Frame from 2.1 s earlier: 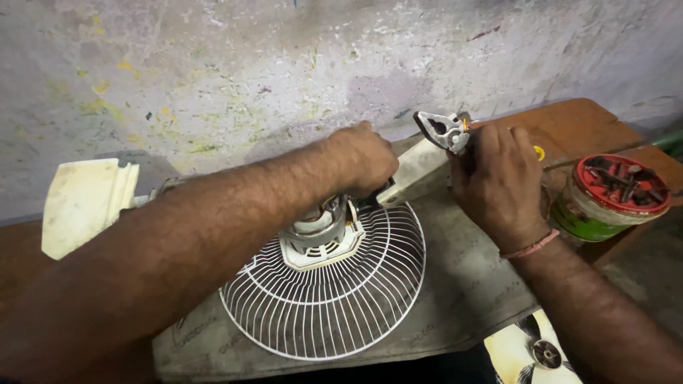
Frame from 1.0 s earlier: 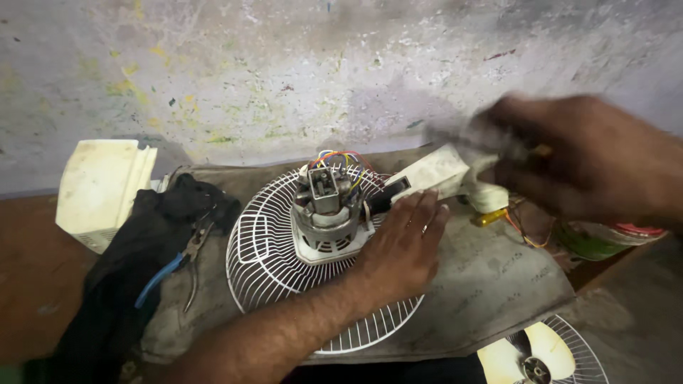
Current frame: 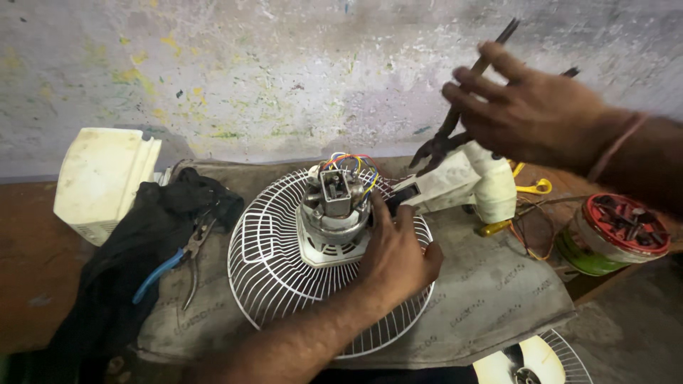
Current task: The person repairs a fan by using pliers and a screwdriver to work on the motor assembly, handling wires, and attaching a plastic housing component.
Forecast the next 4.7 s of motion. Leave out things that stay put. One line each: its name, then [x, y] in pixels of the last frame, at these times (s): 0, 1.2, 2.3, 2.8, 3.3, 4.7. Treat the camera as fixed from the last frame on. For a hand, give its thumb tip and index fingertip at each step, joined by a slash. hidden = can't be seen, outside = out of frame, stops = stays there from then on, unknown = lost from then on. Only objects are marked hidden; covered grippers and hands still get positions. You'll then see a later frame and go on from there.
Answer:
large dark combination pliers: [454, 130] [414, 149] [403, 160] [395, 182] [395, 181] [441, 138]
left hand: [435, 250]/[401, 206] [419, 257]/[424, 211] [413, 258]/[412, 224] [414, 262]/[405, 226] [419, 265]/[406, 222] [393, 185]/[422, 168]
right hand: [498, 121]/[455, 107] [447, 148]/[413, 132] [430, 148]/[408, 143] [417, 175]/[423, 159] [421, 169]/[418, 158] [439, 164]/[430, 149]

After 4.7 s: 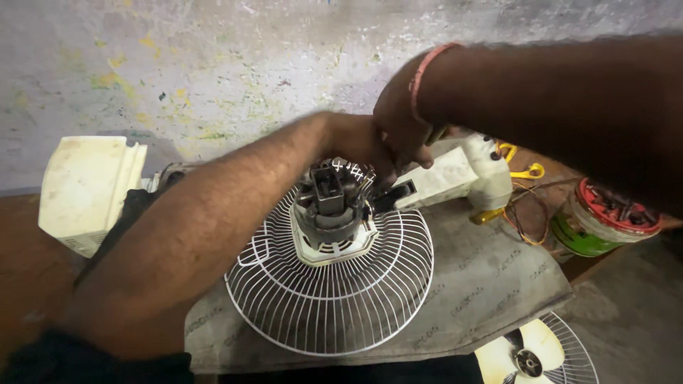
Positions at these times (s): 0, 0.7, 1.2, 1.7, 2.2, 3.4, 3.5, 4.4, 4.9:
large dark combination pliers: [432, 137] [428, 141] [399, 171] [398, 163] [396, 170] [393, 151] [393, 145] [424, 120] [571, 162]
left hand: [387, 187]/[416, 166] [432, 160]/[434, 148] [422, 164]/[429, 150] [435, 154]/[432, 150] [428, 164]/[428, 151] [410, 151]/[405, 135] [399, 150]/[389, 130] [397, 233]/[396, 217] [450, 207]/[447, 157]
right hand: [431, 164]/[422, 148] [427, 135]/[447, 116] [430, 129]/[433, 104] [428, 134]/[435, 116] [427, 129]/[435, 105] [399, 110]/[390, 93] [392, 108]/[385, 90] [460, 77]/[469, 65] [567, 207]/[560, 205]

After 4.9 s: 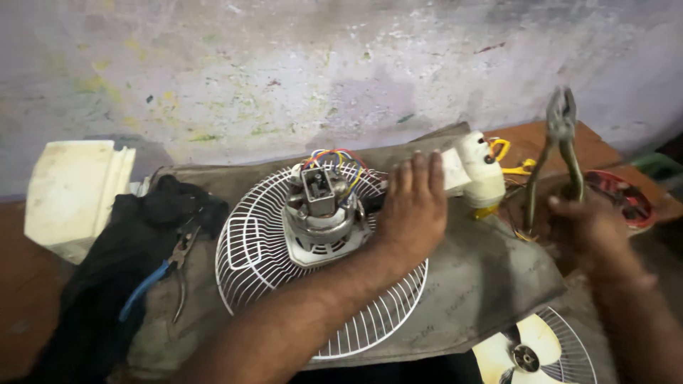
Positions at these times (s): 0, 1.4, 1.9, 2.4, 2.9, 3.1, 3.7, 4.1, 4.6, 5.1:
large dark combination pliers: [559, 155] [516, 205] stops
left hand: [438, 201]/[434, 151] [436, 177]/[437, 137] [452, 209]/[457, 163] [258, 243]/[250, 218] [216, 264]/[204, 246] [222, 265]/[210, 249] [227, 268]/[220, 252] [225, 268]/[217, 252] [226, 266]/[219, 250] [214, 268]/[205, 251]
right hand: [556, 200]/[549, 198] [524, 228]/[517, 219] [521, 224]/[517, 218] [472, 242]/[480, 223] [356, 215]/[360, 195] [357, 205]/[356, 189] [363, 181]/[365, 176] [360, 186]/[358, 168] [361, 194]/[354, 180] [453, 228]/[455, 222]

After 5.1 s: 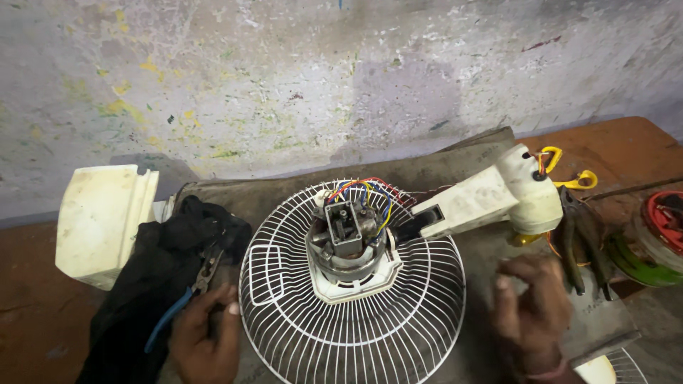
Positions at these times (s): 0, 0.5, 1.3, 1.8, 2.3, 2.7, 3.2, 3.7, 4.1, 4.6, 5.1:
blue-handled needle-nose pliers: [196, 290] [196, 290] [191, 274] [220, 309] [482, 319] [531, 282] [531, 286] [519, 301] [471, 196] [408, 194] [408, 198]
left hand: [233, 306]/[223, 289] [211, 260]/[200, 240] [201, 280]/[182, 258] [222, 312]/[215, 278] [436, 325]/[436, 250] [412, 204]/[415, 192] [411, 205]/[403, 188] [393, 198]/[395, 187] [390, 191]/[388, 180] [381, 193]/[384, 185] [383, 196]/[384, 186]
right hand: [504, 267]/[505, 260] [484, 269]/[490, 265] [487, 267]/[494, 263] [506, 272]/[503, 263] [474, 361]/[454, 332] [503, 295]/[494, 279] [499, 299]/[491, 285] [506, 314]/[511, 287] [565, 237]/[523, 180] [447, 196]/[450, 172] [443, 195]/[451, 170]

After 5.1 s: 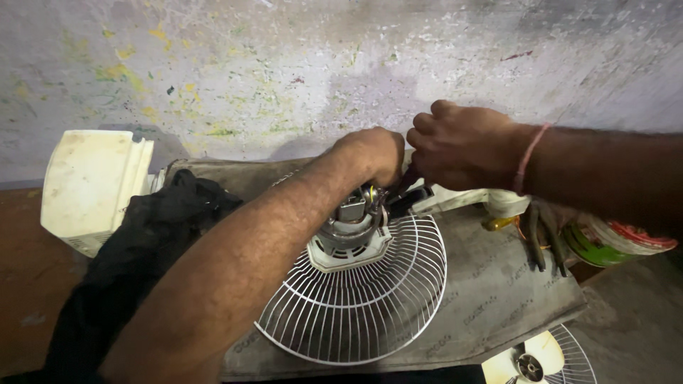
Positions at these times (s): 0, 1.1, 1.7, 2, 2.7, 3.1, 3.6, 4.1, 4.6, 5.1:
large dark combination pliers: [542, 233] [542, 233] [542, 233] [542, 233] [542, 233] [542, 233] [542, 233] [542, 233] [542, 233] [563, 225]
blue-handled needle-nose pliers: [408, 179] [413, 182] [423, 163] [426, 174] [422, 199] [425, 198] [410, 204] [425, 198] [551, 294] [491, 260]
left hand: [384, 177]/[384, 170] [379, 175]/[395, 165] [391, 181]/[387, 161] [389, 175]/[386, 162] [387, 175]/[383, 165] [389, 176]/[383, 167] [389, 173]/[386, 164] [389, 177]/[385, 165] [390, 180]/[397, 172] [401, 186]/[393, 173]
right hand: [442, 176]/[450, 155] [433, 191]/[455, 177] [471, 160]/[443, 148] [462, 180]/[455, 157] [443, 223]/[454, 206] [445, 229]/[450, 198] [430, 247]/[445, 237] [449, 246]/[453, 211] [555, 318]/[556, 317] [540, 252]/[560, 242]

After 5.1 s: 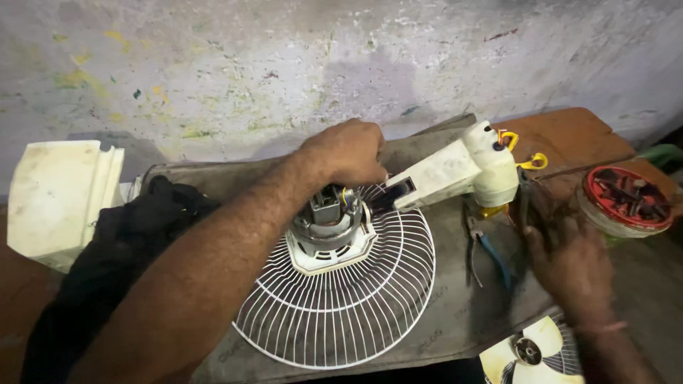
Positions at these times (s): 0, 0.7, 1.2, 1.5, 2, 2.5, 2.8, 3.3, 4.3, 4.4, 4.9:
large dark combination pliers: [533, 208] [568, 193] [503, 203] [428, 174] [377, 164] [371, 167] [367, 166] [361, 163] stops
left hand: [376, 178]/[368, 166] [372, 174]/[371, 161] [378, 182]/[364, 176] [372, 182]/[371, 175] [374, 199]/[369, 184] [374, 195]/[365, 177] [370, 193]/[377, 163] [379, 186]/[372, 164] [377, 178]/[373, 163] [374, 178]/[377, 162] [352, 157]/[322, 148]
right hand: [525, 235]/[544, 223] [583, 212]/[570, 207] [521, 227]/[520, 220] [517, 166]/[479, 140] [436, 150]/[421, 126] [426, 133]/[393, 123] [402, 169]/[403, 156] [399, 162]/[387, 146] [380, 121]/[358, 115] [375, 123]/[361, 114] [381, 127]/[350, 114]

